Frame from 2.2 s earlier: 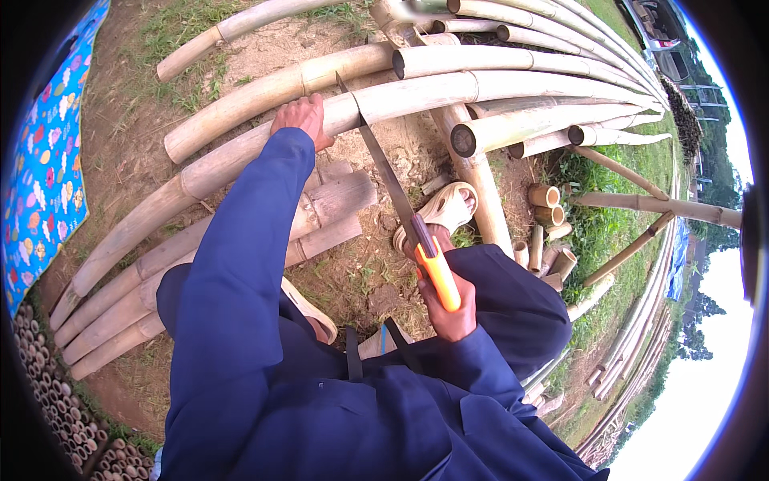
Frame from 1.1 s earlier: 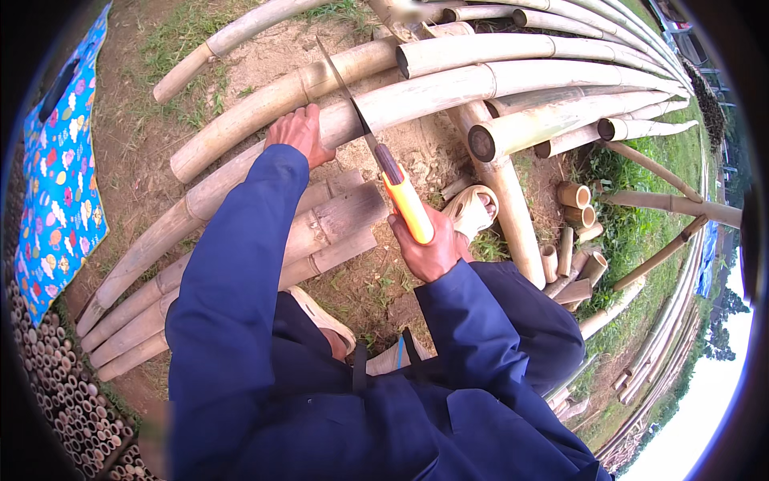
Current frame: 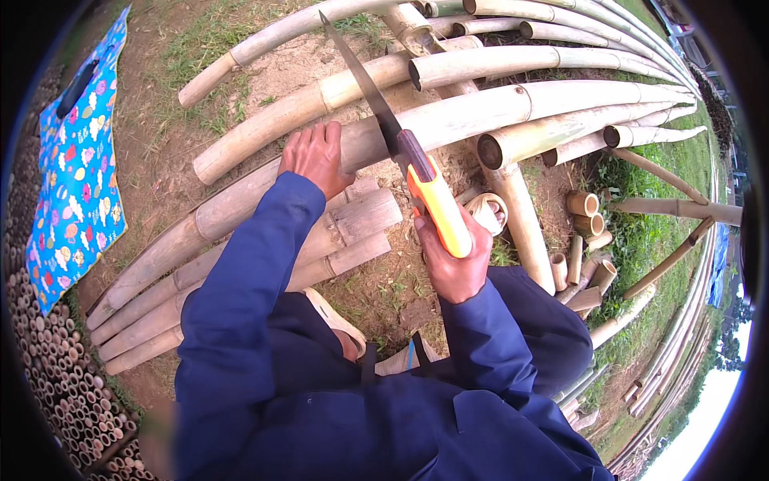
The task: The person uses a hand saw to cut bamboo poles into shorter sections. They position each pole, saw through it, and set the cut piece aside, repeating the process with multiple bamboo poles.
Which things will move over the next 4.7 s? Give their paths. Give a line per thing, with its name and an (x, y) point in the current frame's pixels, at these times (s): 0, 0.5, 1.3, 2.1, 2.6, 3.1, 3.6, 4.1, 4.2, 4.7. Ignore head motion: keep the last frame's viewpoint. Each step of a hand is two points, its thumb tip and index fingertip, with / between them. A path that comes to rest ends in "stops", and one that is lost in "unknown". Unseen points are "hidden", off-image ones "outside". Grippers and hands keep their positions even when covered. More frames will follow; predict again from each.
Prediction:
hand saw with orange handle: (406, 144) (460, 214) (481, 227) (465, 249) (452, 246) (435, 229) (432, 228) (401, 207) (440, 244) (438, 249)
pale bamboo pole section: (214, 220) (213, 237) (202, 234) (220, 240) (230, 234) (232, 231) (239, 227) (227, 232) stops
left hand: (343, 170)/(330, 131) (353, 189)/(338, 147) (357, 167)/(338, 143) (361, 192)/(347, 162) (366, 202)/(344, 162) (369, 198)/(346, 162) (377, 197)/(360, 162) (369, 196)/(350, 161) (364, 196)/(343, 160) (363, 194)/(343, 158)
right hand: (422, 224)/(428, 215) (477, 302)/(481, 285) (493, 320)/(501, 296) (482, 335)/(485, 321) (474, 326)/(482, 320) (456, 296)/(461, 275) (451, 290)/(462, 282) (437, 277)/(442, 268) (450, 295)/(455, 284) (461, 303)/(463, 292)

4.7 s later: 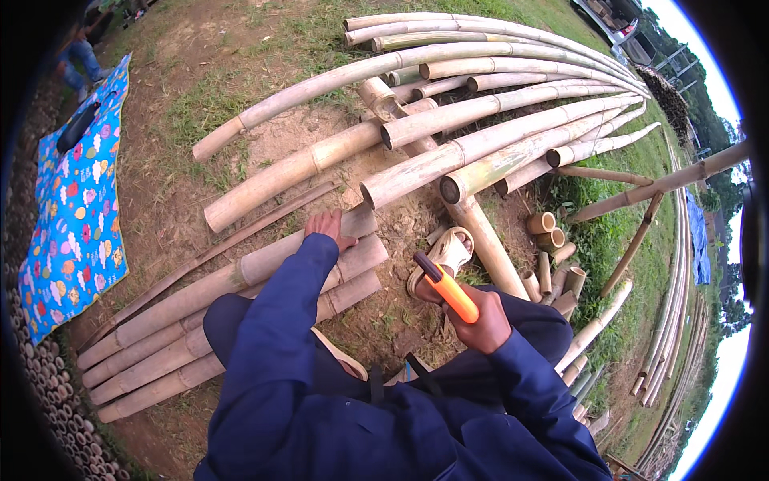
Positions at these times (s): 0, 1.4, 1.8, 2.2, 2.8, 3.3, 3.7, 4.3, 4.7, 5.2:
hand saw with orange handle: (422, 260) (417, 241) (400, 245) (408, 266) (407, 263) (424, 275) (420, 266) (421, 260) (562, 269) (589, 326)
pale bamboo pole section: (234, 277) (242, 271) (243, 270) (240, 271) (240, 271) (239, 267) (239, 273) (240, 273) (237, 267) (254, 244)
left hand: (355, 240)/(337, 211) (355, 240)/(334, 216) (355, 236)/(335, 214) (354, 240)/(335, 218) (354, 238)/(334, 218) (349, 235)/(332, 215) (354, 244)/(336, 221) (354, 246)/(337, 217) (345, 234)/(327, 209) (292, 221)/(278, 194)
right hand: (446, 299)/(446, 291) (447, 297)/(447, 279) (425, 296)/(428, 288) (431, 320)/(431, 304) (429, 314)/(434, 314) (442, 325)/(445, 322) (446, 318)/(446, 313) (449, 307)/(450, 303) (574, 345)/(581, 330) (580, 365)/(584, 358)

